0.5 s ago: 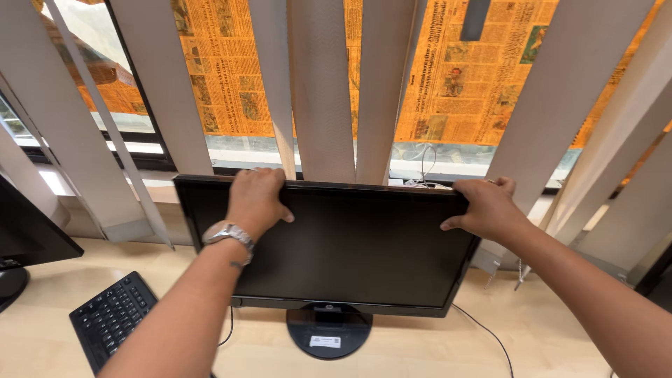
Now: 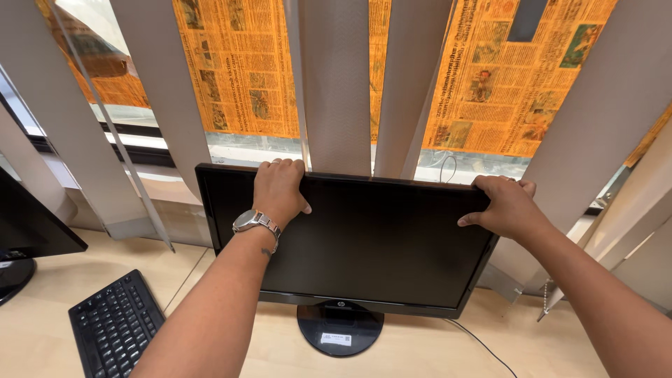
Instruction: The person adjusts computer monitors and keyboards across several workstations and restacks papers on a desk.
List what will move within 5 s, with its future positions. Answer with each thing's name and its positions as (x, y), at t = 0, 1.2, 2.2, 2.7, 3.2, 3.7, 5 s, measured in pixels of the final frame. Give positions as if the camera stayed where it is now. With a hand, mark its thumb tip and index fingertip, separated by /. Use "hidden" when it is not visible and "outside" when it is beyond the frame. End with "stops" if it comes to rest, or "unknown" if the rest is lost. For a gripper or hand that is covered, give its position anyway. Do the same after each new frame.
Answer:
black HP monitor: (349, 244) (354, 201) stops
black wired keyboard: (124, 336) (124, 336) (170, 360) (189, 361) outside outside outside
left hand: (310, 212)/(299, 181) (283, 246)/(270, 207) outside outside outside outside outside
right hand: (460, 228)/(479, 204) (432, 315)/(453, 255) outside outside/(290, 372) outside outside outside

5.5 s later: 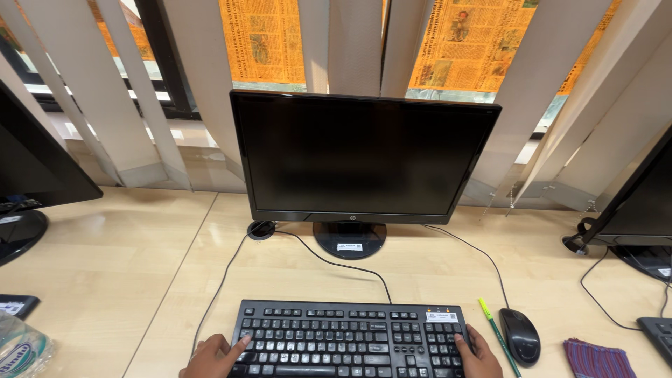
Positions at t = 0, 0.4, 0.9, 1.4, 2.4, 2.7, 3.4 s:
black wired keyboard: (349, 343) (370, 344) (389, 342) stops
green pen with yellow cap: (499, 336) (499, 336) (508, 338) (592, 331) (561, 317) stops
black wired mouse: (520, 336) (520, 336) (520, 336) (520, 336) (533, 331) (539, 338) (533, 322)
left hand: (246, 336)/(226, 359) (271, 358)/(239, 356) outside/(233, 362) outside/(242, 377) outside outside outside
right hand: (457, 330)/(466, 321) (495, 343)/(501, 324) (505, 348)/(512, 335) (578, 336)/(590, 329) (526, 341)/(560, 317) (529, 348)/(561, 324) (465, 340)/(484, 307)

